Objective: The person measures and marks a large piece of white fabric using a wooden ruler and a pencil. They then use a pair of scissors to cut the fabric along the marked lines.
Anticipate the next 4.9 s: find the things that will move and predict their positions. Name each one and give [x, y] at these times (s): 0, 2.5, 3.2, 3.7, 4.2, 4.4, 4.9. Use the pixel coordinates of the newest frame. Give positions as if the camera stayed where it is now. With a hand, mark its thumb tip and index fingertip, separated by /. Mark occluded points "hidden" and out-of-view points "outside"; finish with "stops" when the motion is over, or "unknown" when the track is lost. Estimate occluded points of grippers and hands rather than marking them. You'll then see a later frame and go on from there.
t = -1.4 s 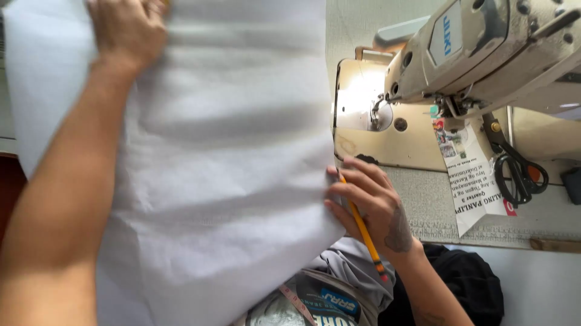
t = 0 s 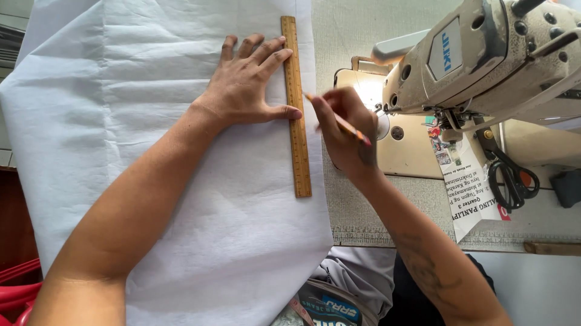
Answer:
large white fabric: [182, 154] [199, 182] [193, 135] [168, 162] [170, 171] stops
wooden ruler: [296, 107] [288, 71] [277, 81] [269, 88] [284, 137] stops
yellow pencil: [338, 119] [346, 182] [341, 195] [348, 207] [357, 206] [357, 208] [376, 190]
left hand: [300, 119]/[289, 54] [302, 118]/[298, 67] unknown
right hand: [318, 101]/[323, 104] [338, 196]/[331, 178] [332, 208]/[326, 194] [340, 220]/[334, 210] [354, 213]/[339, 206] [353, 215]/[338, 207] [359, 213]/[353, 181]

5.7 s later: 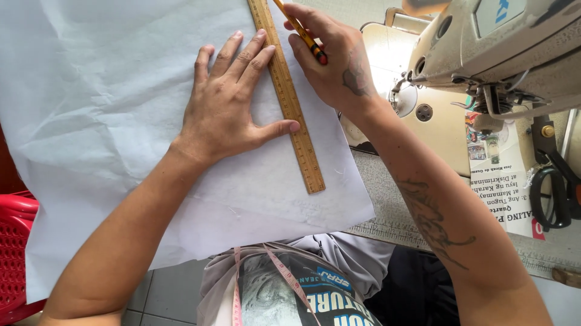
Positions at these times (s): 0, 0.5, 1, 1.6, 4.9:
large white fabric: [163, 109] [163, 109] [163, 109] [163, 109] [207, 52]
wooden ruler: [286, 96] [286, 97] [290, 108] [303, 161] [342, 83]
yellow pencil: [298, 27] [293, 34] [448, 293] [370, 191] [347, 194]
left hand: [300, 129]/[272, 47] [300, 129]/[271, 48] [300, 131]/[272, 49] [331, 209]/[294, 130] unknown
right hand: [292, 35]/[283, 4] [296, 46]/[279, 28] [435, 309]/[390, 266] [360, 215]/[348, 184] [331, 153]/[313, 169]

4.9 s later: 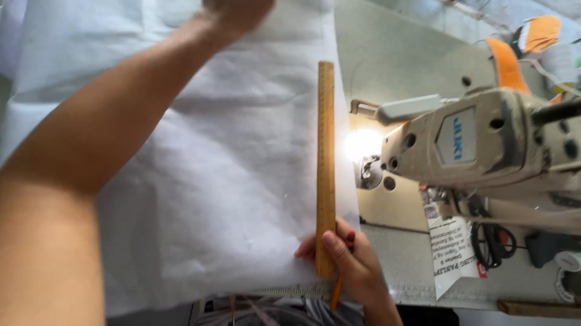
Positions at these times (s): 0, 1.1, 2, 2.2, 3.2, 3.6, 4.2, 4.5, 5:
large white fabric: [195, 140] [206, 190] [206, 190] [206, 190] [189, 207] [193, 207] [200, 200] [185, 204] [179, 208]
wooden ruler: [326, 169] [239, 238] [247, 242] [246, 241] [247, 249] [251, 249] [242, 259] [242, 267] [224, 276]
yellow pencil: [342, 272] [379, 274] [392, 251] [380, 262] [391, 259] [394, 259] [395, 264] [422, 297] outside
right hand: [325, 234]/[306, 246] [358, 244]/[336, 239] [366, 244]/[365, 218] [368, 248]/[354, 228] [369, 248]/[363, 228] [369, 251]/[363, 231] [376, 254]/[362, 233] [439, 285]/[408, 250] outside

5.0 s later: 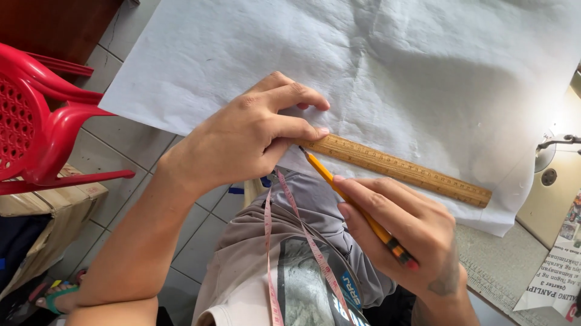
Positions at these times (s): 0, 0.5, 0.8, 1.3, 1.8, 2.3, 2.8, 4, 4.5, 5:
large white fabric: [350, 77] [347, 73] [357, 50] [388, 32] [346, 84] [340, 86] [335, 105] [335, 105] [335, 105] [330, 107]
wooden ruler: [381, 164] [376, 164] [363, 152] [320, 73] [376, 19] [331, 49] [438, 68] [454, 70] [452, 68] [423, 62]
yellow pencil: [359, 206] [413, 259] [493, 154] [466, 187] [457, 262] [489, 217] [481, 231] [497, 207] [412, 102] [548, 124]
left hand: [299, 132]/[327, 138] [300, 137]/[326, 138] [303, 152]/[325, 131] [186, 83]/[195, 88] [308, 21]/outside [253, 53]/[272, 25] [377, 41]/[403, 34] [382, 29]/[404, 35] [368, 23]/[402, 33] [363, 33]/[398, 45]
right hand: [344, 208]/[337, 184] [412, 281]/[389, 233] [475, 168]/[465, 141] [447, 204]/[450, 179] [437, 283]/[442, 263] [451, 230]/[478, 204] [449, 244]/[469, 217] [481, 212]/[496, 167] [399, 107]/[394, 76] [545, 126]/[500, 67]

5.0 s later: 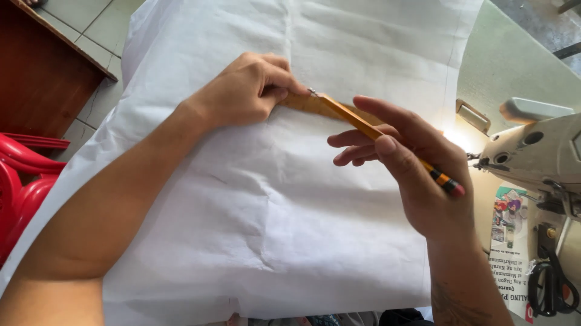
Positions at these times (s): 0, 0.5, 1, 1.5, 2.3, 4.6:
large white fabric: [272, 149] [269, 140] [282, 137] [281, 129] [281, 129] [306, 111]
wooden ruler: [331, 108] [323, 257] [337, 57] [370, 63] [372, 66] hidden
yellow pencil: [386, 141] [414, 204] [415, 215] [414, 209] [343, 99] [365, 170]
left hand: [282, 92]/[310, 98] [243, 228]/[278, 235] [254, 35]/[285, 40] [310, 40]/[333, 43] [311, 40]/[331, 43] [261, 7]/outside
right hand: [378, 143]/[353, 108] [410, 210]/[403, 182] [403, 220]/[396, 198] [402, 214]/[397, 192] [334, 103]/[329, 78] [340, 190]/[351, 155]

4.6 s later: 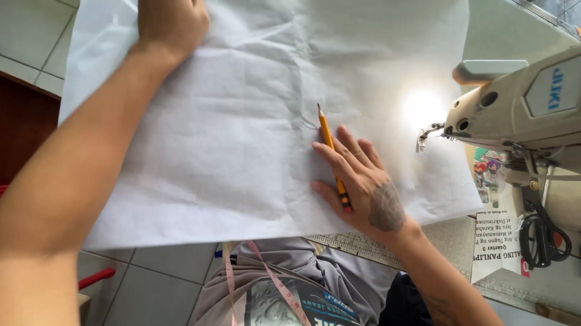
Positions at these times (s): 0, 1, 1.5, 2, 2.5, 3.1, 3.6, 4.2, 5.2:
large white fabric: [268, 109] [280, 152] [280, 152] [280, 152] [280, 152] [273, 154] [266, 174] [280, 180] [288, 149]
wooden ruler: hidden [295, 155] [292, 155] [292, 158] [291, 157] [288, 163] [280, 129] [301, 116] [307, 163]
yellow pencil: [334, 158] [348, 170] [349, 171] [337, 120] [322, 107] [379, 184] [348, 222] [372, 259] [394, 195]
left hand: [202, 10]/outside [304, 220]/[300, 150] [303, 216]/[294, 133] [304, 214]/[294, 131] [303, 213]/[292, 130] [300, 240]/[293, 154] [291, 189]/[287, 109] [304, 162]/[300, 85] [308, 227]/[310, 147]
right hand: [315, 182]/[317, 146] [328, 195]/[331, 158] [329, 196]/[332, 161] [331, 119]/[328, 100] [317, 112]/[315, 109] [363, 202]/[353, 172] [333, 248]/[333, 216] [356, 291]/[354, 247] [370, 218]/[380, 181]

